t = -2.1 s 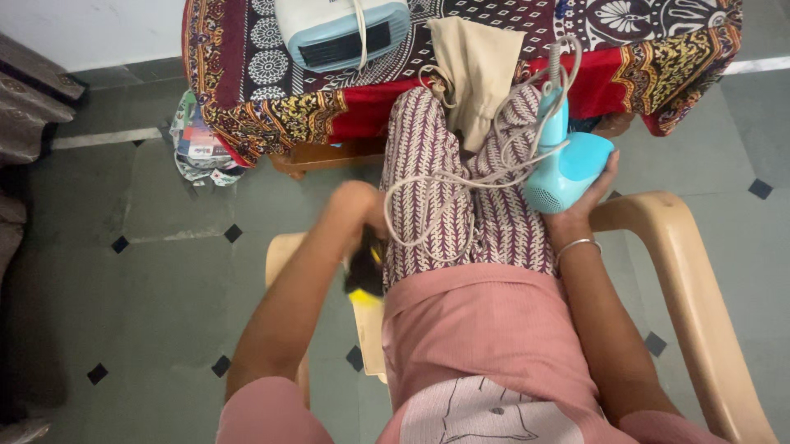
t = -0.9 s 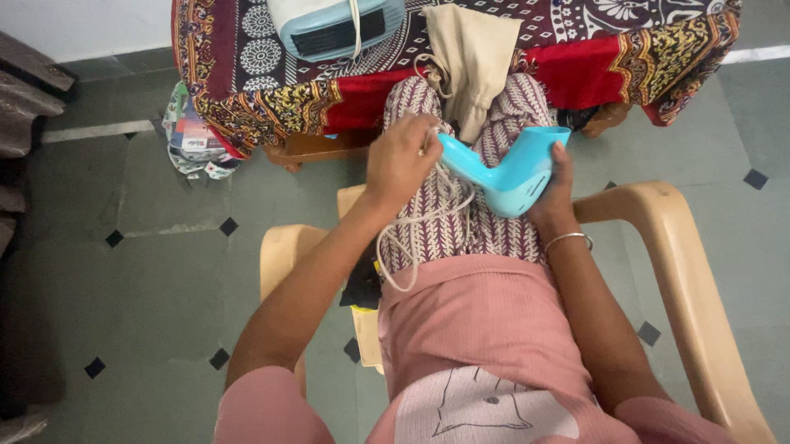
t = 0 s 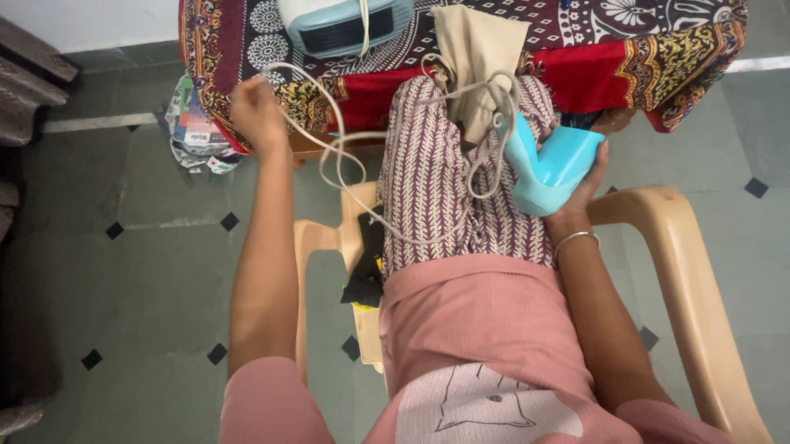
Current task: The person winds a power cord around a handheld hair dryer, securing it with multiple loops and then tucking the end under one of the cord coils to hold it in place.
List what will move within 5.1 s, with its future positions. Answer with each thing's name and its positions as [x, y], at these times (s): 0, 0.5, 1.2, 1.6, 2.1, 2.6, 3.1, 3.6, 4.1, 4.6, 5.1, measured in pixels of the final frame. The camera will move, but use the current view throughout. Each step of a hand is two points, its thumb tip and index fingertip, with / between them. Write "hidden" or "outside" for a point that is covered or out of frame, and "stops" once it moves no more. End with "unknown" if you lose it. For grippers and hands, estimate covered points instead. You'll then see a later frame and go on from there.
turquoise hair dryer: [548, 170] [536, 176] [518, 195] [506, 192] [519, 174] [522, 174] [533, 181] [523, 181] [524, 175] [509, 181] [489, 182]
grey power cord: [370, 138] [439, 154] [419, 192] [415, 192] [409, 187] [409, 191] [409, 195] [406, 177] [421, 177] stops
left hand: [268, 81]/[270, 77] [434, 122]/[436, 103] [422, 154]/[426, 149] [407, 150]/[420, 147] [425, 145]/[410, 143] [438, 142]/[432, 160] [438, 163]/[440, 159] [402, 105]/[407, 103] [473, 180]/[473, 169] [443, 143]/[466, 160] [419, 156]/[435, 144]
right hand: [609, 141]/[554, 127] [594, 141]/[540, 127] [549, 151]/[509, 146] [532, 144]/[504, 156] [566, 137]/[528, 137] [577, 139]/[532, 138] [586, 139]/[531, 138] [569, 139]/[522, 139] [576, 137]/[529, 137] [548, 142]/[516, 141] [516, 161]/[538, 126]

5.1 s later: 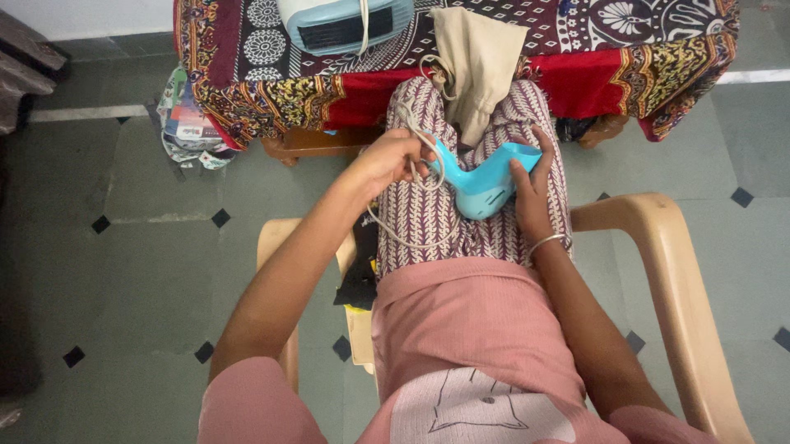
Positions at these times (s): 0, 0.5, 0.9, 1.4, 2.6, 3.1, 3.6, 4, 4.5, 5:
grey power cord: [420, 179] [417, 184] [435, 190] [449, 178] [429, 179] [429, 179] [428, 179] [423, 169] [417, 161] [421, 163]
left hand: [417, 155]/[433, 144] [430, 156]/[432, 165] [455, 167]/[461, 173] [466, 181]/[477, 167] [463, 185]/[458, 173] [467, 198]/[451, 186] [456, 207]/[445, 185] [464, 190]/[448, 171] [481, 197]/[476, 186] [481, 213]/[488, 189]
right hand: [514, 163]/[536, 129] [512, 166]/[517, 148] [507, 176]/[510, 157] [468, 225]/[478, 185] [486, 197]/[489, 191] [481, 200]/[484, 194] [486, 206]/[475, 199] [482, 210]/[473, 186] [501, 182]/[490, 177] [495, 179]/[498, 177]

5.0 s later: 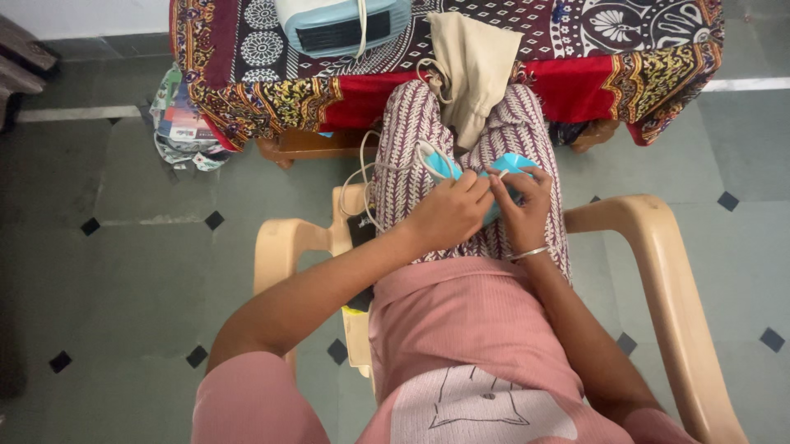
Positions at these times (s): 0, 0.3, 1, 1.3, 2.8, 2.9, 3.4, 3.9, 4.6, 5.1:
turquoise hair dryer: [484, 187] [484, 187] [482, 187] [481, 186] [469, 180] [469, 179] [494, 182] [492, 194] [477, 182] [466, 185]
grey power cord: [420, 165] [420, 166] [419, 166] [413, 159] [379, 157] [378, 157] [397, 164] [413, 177] [414, 183] [398, 196]
left hand: [478, 215]/[486, 191] [476, 216]/[481, 195] [468, 213]/[468, 203] [464, 211]/[465, 201] [442, 191]/[449, 185] [444, 191]/[448, 186] [473, 197]/[479, 176] [464, 189]/[462, 176] [431, 186]/[419, 180] [421, 217]/[416, 217]
right hand: [492, 182]/[495, 179] [495, 182]/[491, 172] [500, 193]/[492, 164] [491, 194]/[486, 169] [445, 204]/[457, 170] [443, 202]/[454, 169] [487, 193]/[494, 173] [489, 206]/[488, 174] [477, 187]/[484, 159] [454, 201]/[470, 147]

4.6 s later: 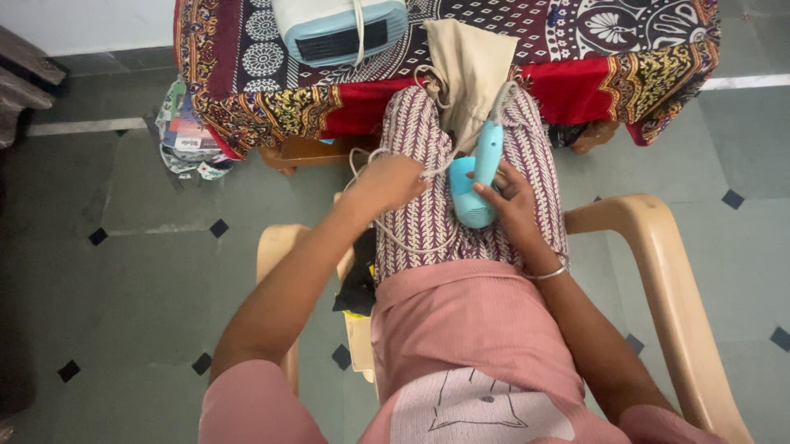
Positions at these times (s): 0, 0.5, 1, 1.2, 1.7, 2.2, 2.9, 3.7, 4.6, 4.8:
turquoise hair dryer: [476, 183] [465, 186] [458, 185] [461, 186] [465, 188] [468, 192] [472, 199] [478, 196] [540, 173] [552, 178]
grey power cord: [413, 185] [398, 199] [375, 212] [378, 206] [382, 182] [391, 186] [418, 193] [429, 208] [456, 224] [455, 211]
left hand: [430, 188]/[419, 182] [421, 219]/[417, 219] [403, 188]/[391, 187] [405, 162]/[391, 167] [388, 121]/[381, 123] [394, 132]/[385, 136] [438, 169]/[429, 174] [433, 204]/[431, 209] [456, 223]/[434, 242] [454, 208]/[442, 215]
right hand: [476, 188]/[483, 160] [453, 202]/[468, 149] [435, 209]/[425, 172] [407, 207]/[416, 171] [413, 188]/[419, 186] [438, 171]/[440, 184] [483, 162]/[456, 179] [465, 182]/[470, 170] [638, 159]/[619, 170] [651, 163]/[629, 181]

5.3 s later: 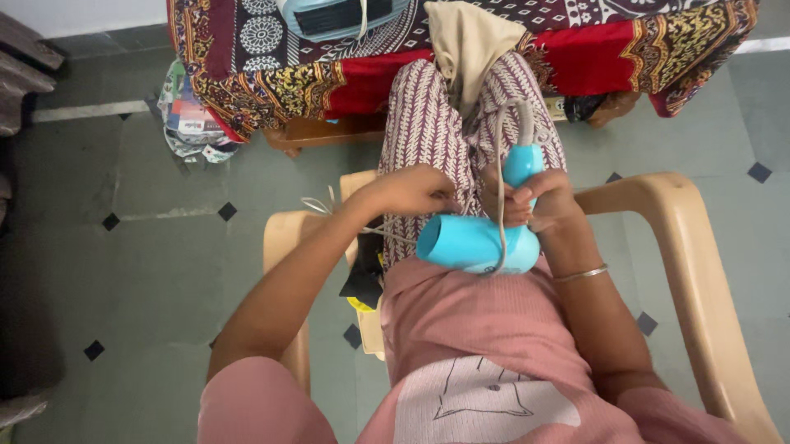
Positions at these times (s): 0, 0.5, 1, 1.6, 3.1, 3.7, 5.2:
turquoise hair dryer: [494, 234] [487, 206] [506, 186] [532, 170] [467, 233] [493, 151] [499, 190]
grey power cord: [451, 207] [457, 194] [481, 185] [489, 179] [407, 185] [471, 149] [446, 190]
left hand: [453, 211]/[443, 205] [462, 187]/[457, 189] [480, 186]/[468, 194] [484, 185]/[473, 190] [459, 190]/[446, 191] [470, 151]/[460, 161] [442, 194]/[441, 187]
right hand: [528, 197]/[514, 196] [470, 185]/[471, 178] [542, 150]/[533, 135] [621, 139]/[606, 131] [444, 260]/[440, 239] [454, 216]/[465, 185] [557, 143]/[543, 145]

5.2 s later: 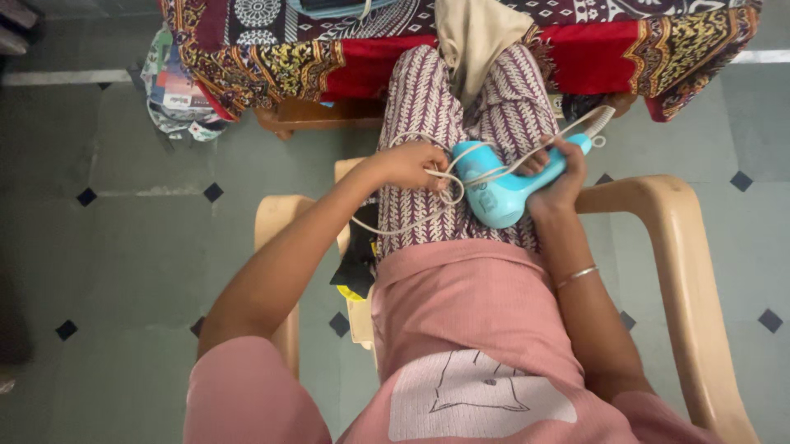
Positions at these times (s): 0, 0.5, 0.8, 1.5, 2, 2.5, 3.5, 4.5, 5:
grey power cord: [448, 185] [459, 197] [447, 188] [438, 161] [442, 160] [444, 160] [454, 171] [463, 185] [461, 188]
left hand: [444, 189]/[443, 182] [454, 203]/[465, 193] [447, 193]/[443, 181] [394, 97]/[382, 95] [405, 107]/[388, 96] [440, 149]/[435, 154] [396, 124]/[388, 125] [430, 144]/[438, 108] [446, 157]/[439, 155]
right hand: [562, 144]/[548, 145] [529, 157]/[551, 125] [462, 193]/[459, 183] [470, 174]/[465, 176] [464, 179]/[468, 173] [470, 174]/[468, 177] [478, 170]/[475, 173] [485, 173]/[482, 175] [484, 171]/[482, 176]

